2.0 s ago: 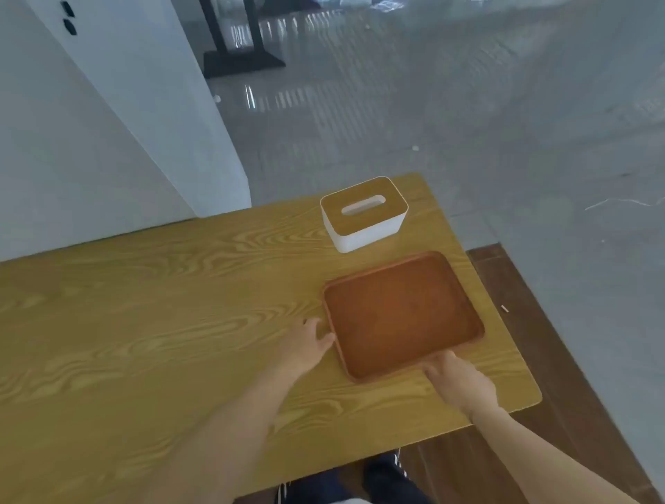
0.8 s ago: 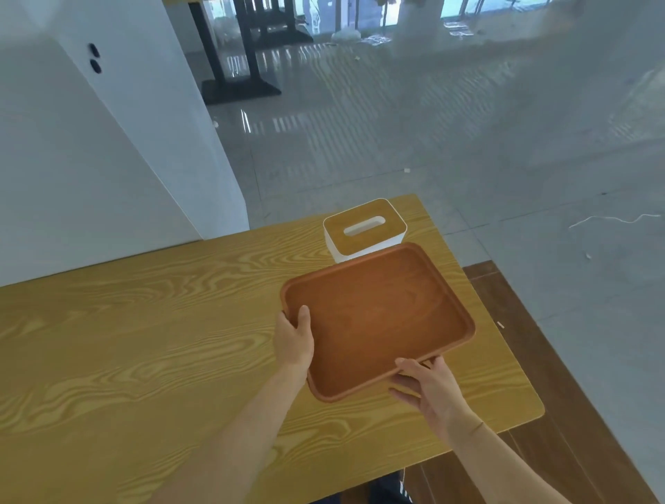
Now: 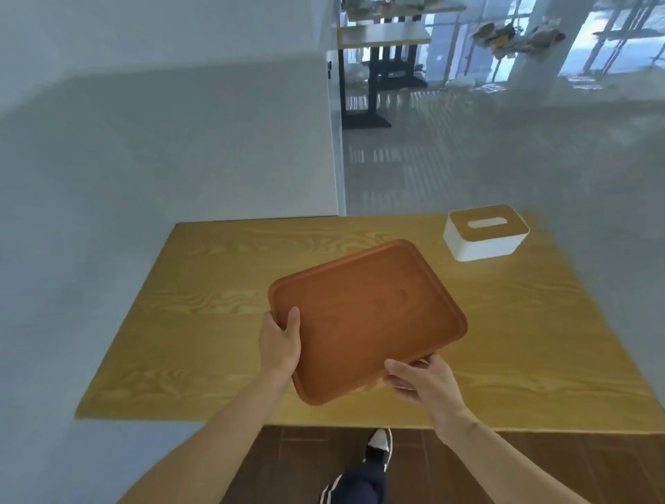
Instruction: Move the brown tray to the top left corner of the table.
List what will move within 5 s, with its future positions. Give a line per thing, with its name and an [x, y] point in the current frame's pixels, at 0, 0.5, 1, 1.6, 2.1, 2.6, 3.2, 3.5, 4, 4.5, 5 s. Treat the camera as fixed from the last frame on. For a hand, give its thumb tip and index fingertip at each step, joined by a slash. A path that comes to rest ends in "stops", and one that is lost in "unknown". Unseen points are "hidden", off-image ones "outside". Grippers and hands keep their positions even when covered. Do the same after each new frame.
brown wooden tray: [367, 317] [321, 316] [281, 268] [290, 246] [296, 238] stops
left hand: [293, 304]/[285, 312] [248, 302]/[243, 310] [233, 259]/[229, 269] [258, 253]/[254, 238] [263, 245]/[253, 232] [262, 247]/[252, 237] [261, 263]/[246, 247] [260, 270]/[244, 249] stops
right hand: [384, 363]/[399, 350] [344, 353]/[357, 345] [294, 299]/[306, 300] [295, 272]/[304, 276] [300, 266]/[303, 274] [302, 263]/[305, 275] [325, 271]/[352, 250] [326, 268]/[353, 250] [326, 268]/[353, 253] [328, 264]/[354, 247] [328, 263]/[352, 246]

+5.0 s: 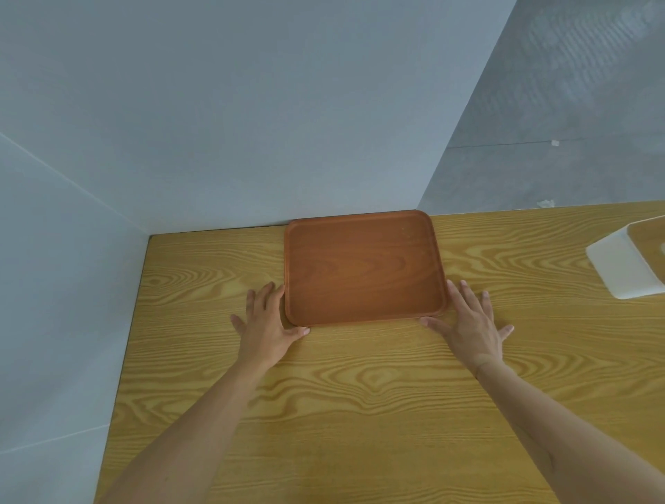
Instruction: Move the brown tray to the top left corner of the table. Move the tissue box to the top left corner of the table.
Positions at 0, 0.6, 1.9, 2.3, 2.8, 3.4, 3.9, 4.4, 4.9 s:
white tissue box with wooden lid: [637, 257] [637, 257] [637, 257] [637, 257] [637, 257] [637, 257] [639, 250] [628, 253] outside
left hand: [308, 327]/[280, 285] [299, 326]/[283, 299] outside outside outside outside/[642, 261] outside/[643, 213] outside/[643, 218] outside
right hand: [421, 315]/[451, 280] [432, 325]/[453, 309] outside outside outside outside outside outside outside

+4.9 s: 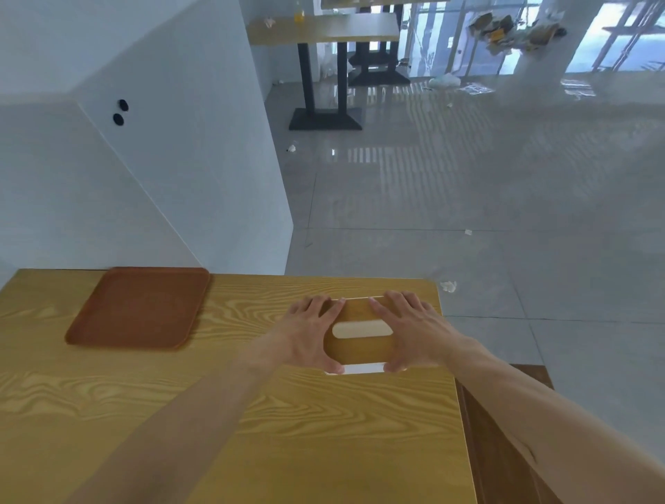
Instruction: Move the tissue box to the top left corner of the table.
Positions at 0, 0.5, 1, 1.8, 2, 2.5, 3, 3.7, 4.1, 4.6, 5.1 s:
white tissue box with wooden lid: [362, 331] [336, 378] outside outside outside outside outside outside outside outside outside
left hand: [344, 373]/[342, 299] [311, 439]/[305, 338] outside outside outside outside outside outside outside outside outside
right hand: [385, 371]/[373, 298] [366, 437]/[350, 337] outside/[75, 484] outside outside outside outside outside outside outside outside

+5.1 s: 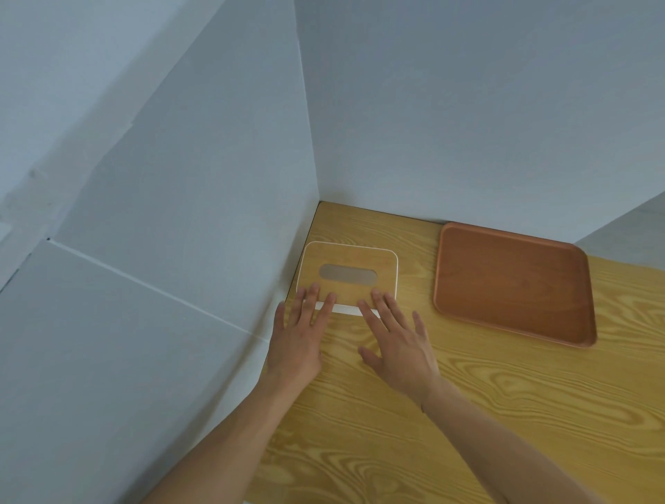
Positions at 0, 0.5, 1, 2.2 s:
white tissue box with wooden lid: [348, 276] [347, 257] [345, 236] [348, 212]
left hand: [310, 346]/[327, 292] [313, 314]/[329, 264] [317, 288]/[328, 244] [328, 259]/[334, 220]
right hand: [359, 346]/[365, 298] [356, 317]/[360, 275] [354, 292]/[356, 252] [356, 265]/[358, 227]

